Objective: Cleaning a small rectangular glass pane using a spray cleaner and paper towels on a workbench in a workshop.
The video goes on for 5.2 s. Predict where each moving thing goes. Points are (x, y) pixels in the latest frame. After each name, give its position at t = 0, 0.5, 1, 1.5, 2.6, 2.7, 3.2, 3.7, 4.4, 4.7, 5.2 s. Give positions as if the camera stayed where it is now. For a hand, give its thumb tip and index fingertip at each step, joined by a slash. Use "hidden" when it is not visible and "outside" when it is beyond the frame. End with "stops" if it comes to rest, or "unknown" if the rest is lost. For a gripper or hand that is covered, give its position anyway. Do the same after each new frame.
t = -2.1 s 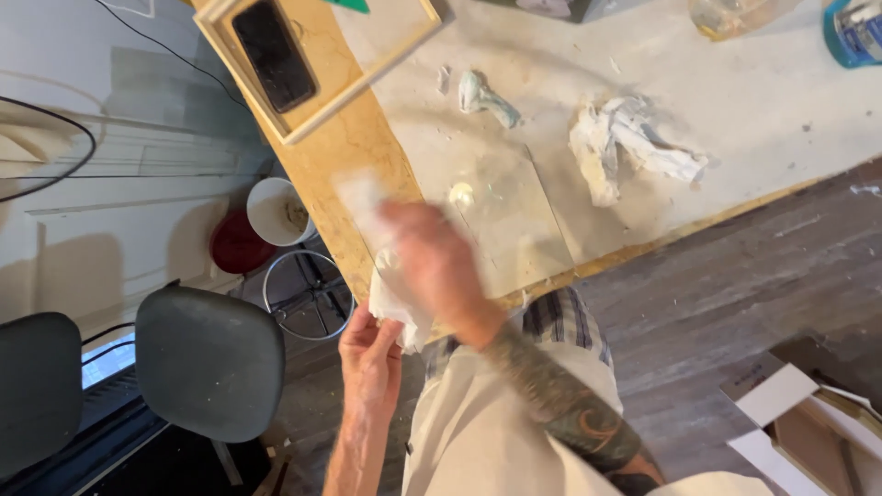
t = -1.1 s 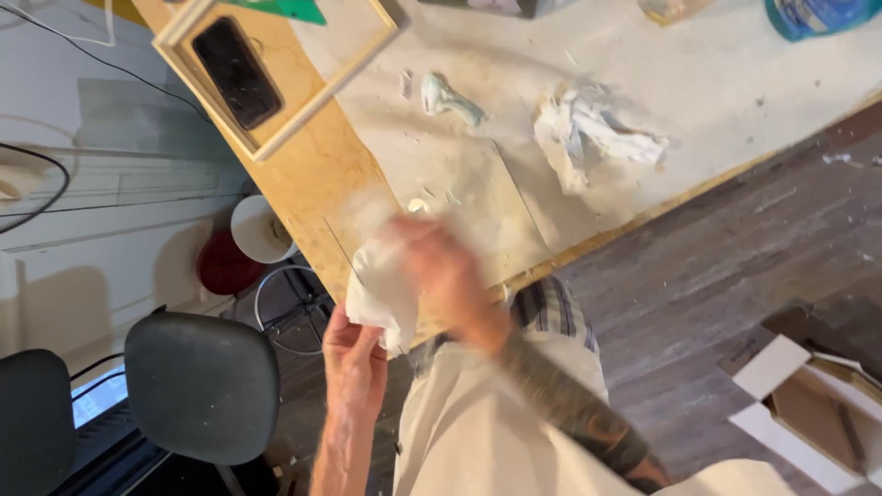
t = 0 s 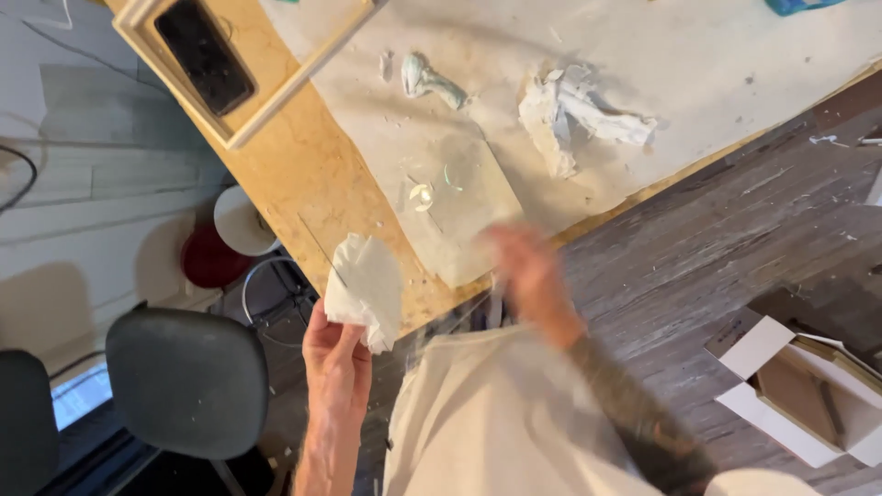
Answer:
folded white paper towel: (364, 287) (363, 284) (361, 284) (362, 280) (358, 280) (358, 279) (357, 278) (361, 274) (361, 265) (360, 272) (355, 277)
large white paper towel wad: (482, 248) (390, 339) (516, 222) (391, 330) (497, 180) (406, 187) (425, 165) (509, 188) (479, 105) (483, 117) (301, 178)
right hand: (505, 247)/(485, 240) (411, 344)/(399, 335) (525, 243)/(515, 224) (434, 331)/(417, 325) (507, 201)/(502, 194) (413, 194)/(400, 189) (428, 185)/(423, 165) (517, 215)/(514, 205) (492, 142)/(485, 142) (487, 142)/(473, 122) (354, 206)/(304, 184)

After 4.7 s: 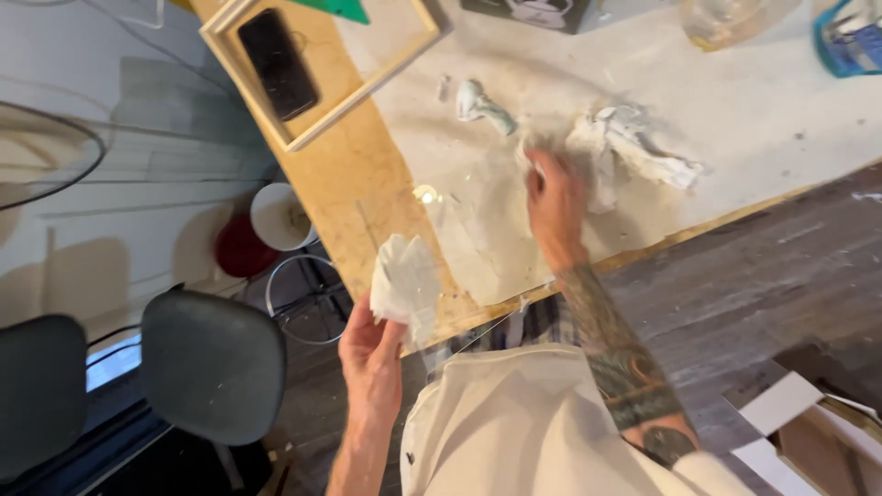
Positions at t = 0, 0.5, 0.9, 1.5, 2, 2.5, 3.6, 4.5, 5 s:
rectangular glass pane: (462, 245) (473, 248) (468, 252) (465, 255) (461, 258) (474, 252) stops
folded white paper towel: (405, 284) (401, 288) (399, 292) (400, 285) (404, 289) (404, 289) (426, 279) (427, 282) (421, 275)
large white paper towel wad: (532, 149) (358, 187) (364, 199) (441, 262) (554, 338) (761, 112) stops
blue spray cleaner bottle: (850, 37) (850, 37) (850, 37) (850, 37) (850, 37) (850, 37) (686, 309) (837, 288) outside
left hand: (401, 314)/(386, 278) (401, 311)/(390, 279) (398, 316)/(386, 285) (359, 308)/(382, 274) (372, 310)/(381, 287) (371, 294)/(379, 267) (351, 298)/(399, 287) (336, 295)/(398, 286) (336, 285)/(392, 275)
right hand: (536, 173)/(526, 154) (407, 221)/(368, 197) (398, 227)/(369, 211) (433, 286)/(413, 274) (574, 342)/(558, 340) outside (633, 330)/(643, 321) (774, 295)/(782, 300) outside

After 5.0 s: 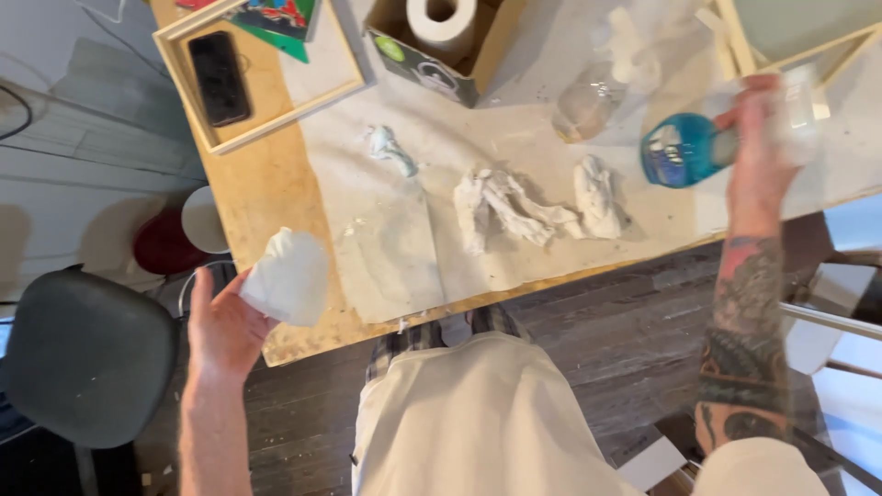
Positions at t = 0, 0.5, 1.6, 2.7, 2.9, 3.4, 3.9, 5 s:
rectangular glass pane: (347, 265) (338, 266) (315, 261) (328, 258) (312, 259) (314, 261) (308, 257) (327, 259)
folded white paper towel: (288, 277) (292, 281) (269, 270) (283, 265) (265, 273) (263, 272) (263, 271) (274, 277)
blue spray cleaner bottle: (710, 142) (615, 155) stops
small blue-stained paper towel wad: (390, 149) (390, 149) (411, 184) (187, 283) (356, 251) (167, 344) (377, 279) (380, 192)
left hand: (200, 271)/(261, 272) (233, 274)/(280, 269) (194, 267)/(249, 265) (179, 264)/(253, 268) (165, 255)/(246, 258) (172, 253)/(251, 251) (162, 251)/(239, 258) (184, 263)/(259, 261)
right hand: (756, 93)/(751, 86) (668, 224)/(677, 208) (402, 195)/(401, 187) (196, 307)/(180, 297) (356, 259)/(347, 254) (182, 359)/(159, 341) (370, 304)/(363, 291) (364, 191)/(362, 173)

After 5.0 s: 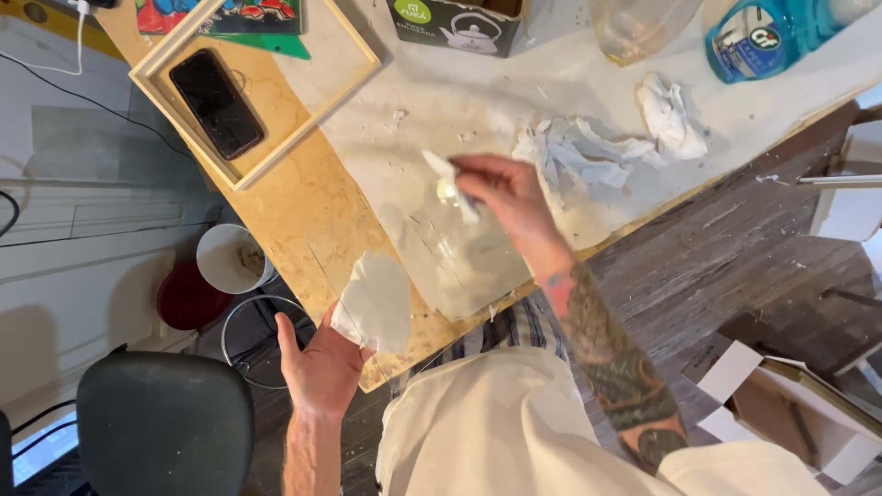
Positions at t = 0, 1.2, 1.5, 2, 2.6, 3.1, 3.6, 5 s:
large white paper towel wad: (670, 117) (670, 117) (670, 117) (670, 117) (670, 117) (670, 117) (670, 117) (700, 112)
small blue-stained paper towel wad: (449, 180) (431, 131) stops
twisted white paper towel: (584, 156) (561, 152) (484, 167) (463, 170) (473, 205) (503, 220) (533, 228) (582, 172)
left hand: (280, 317)/(351, 291) (277, 308)/(348, 293) (267, 315)/(341, 307) (273, 310)/(348, 296) (270, 314)/(351, 293) (265, 311)/(350, 291) stops
right hand: (456, 183)/(447, 164) (565, 165)/(555, 149) (495, 181)/(497, 170) (463, 193)/(459, 180) (485, 230)/(478, 217) (513, 245)/(507, 236) (536, 250)/(532, 239) (704, 119)/(719, 94)

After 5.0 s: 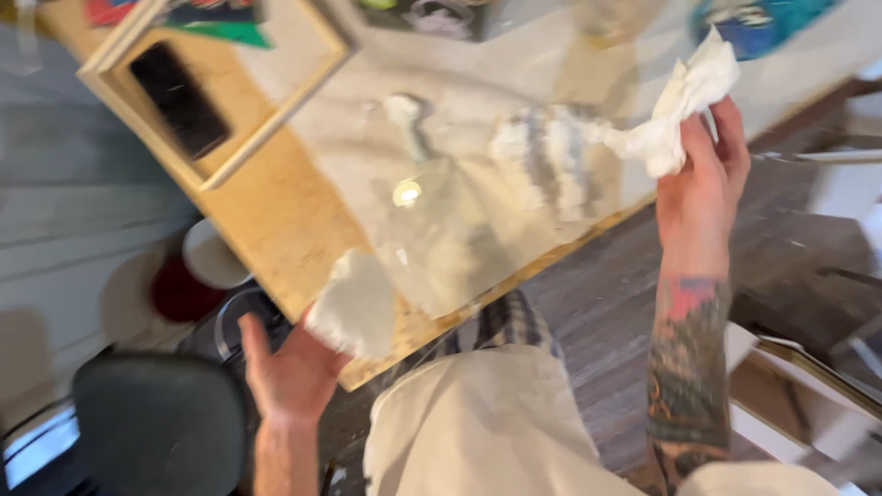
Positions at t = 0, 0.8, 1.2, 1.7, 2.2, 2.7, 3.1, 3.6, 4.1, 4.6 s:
rectangular glass pane: (407, 269) (398, 280) (391, 277) (405, 272) (386, 278) (395, 272) (383, 274) stops
folded white paper towel: (354, 304) (358, 307) (348, 301) (342, 312) (338, 304) (335, 306) (334, 303) (332, 306) (333, 301) (324, 301)
large white paper towel wad: (685, 103) (443, 172) (451, 167) (310, 249) (434, 175) (289, 239) (406, 212) (320, 260) (436, 276) (372, 387)
left hand: (246, 317)/(330, 291) (238, 322)/(332, 301) (286, 320)/(324, 296) (313, 328)/(315, 295) (318, 322)/(310, 290) (313, 323)/(306, 292) (311, 324)/(304, 291) (311, 322)/(307, 292) (312, 317)/(311, 290) (307, 313)/(303, 288)
right hand: (686, 114)/(702, 86) (445, 197)/(458, 181) (462, 191)/(461, 175) (342, 259)/(324, 248) (436, 196)/(433, 191) (312, 244)/(302, 241) (408, 223)/(400, 221) (348, 275)/(332, 262) (438, 257)/(435, 258) (380, 376)/(364, 383)

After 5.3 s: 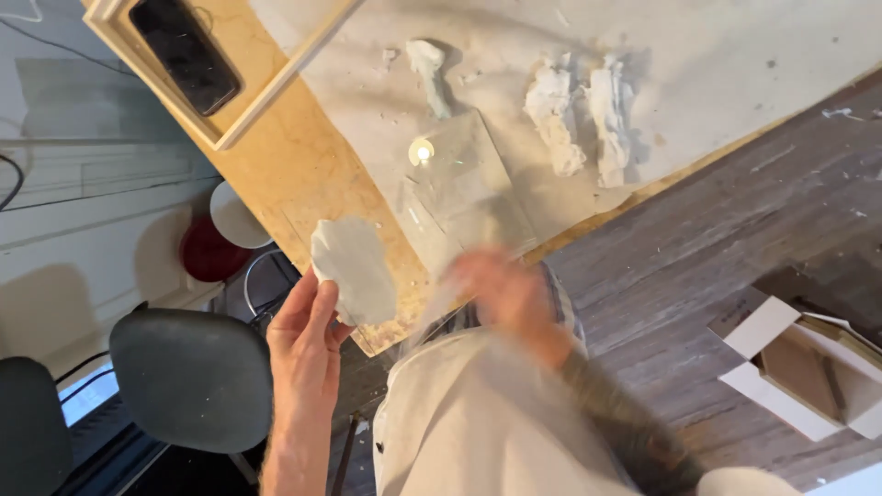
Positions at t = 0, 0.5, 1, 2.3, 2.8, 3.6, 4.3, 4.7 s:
large white paper towel wad: (441, 292) (497, 191) (501, 188) (507, 232) (340, 345) (318, 233) (453, 139) (467, 131)
left hand: (327, 293)/(322, 258) (333, 292)/(327, 268) (335, 290)/(333, 264) (336, 287)/(334, 266) (329, 291)/(334, 264) (334, 284)/(349, 289) (335, 294)/(333, 296) (338, 299)/(337, 268)
right hand: (473, 282)/(450, 283) (513, 208)/(502, 190) (506, 188)/(506, 200) (527, 242)/(519, 238) (428, 313)/(410, 300) (345, 265)/(331, 254) (448, 150)/(449, 139) (458, 144)/(456, 139)

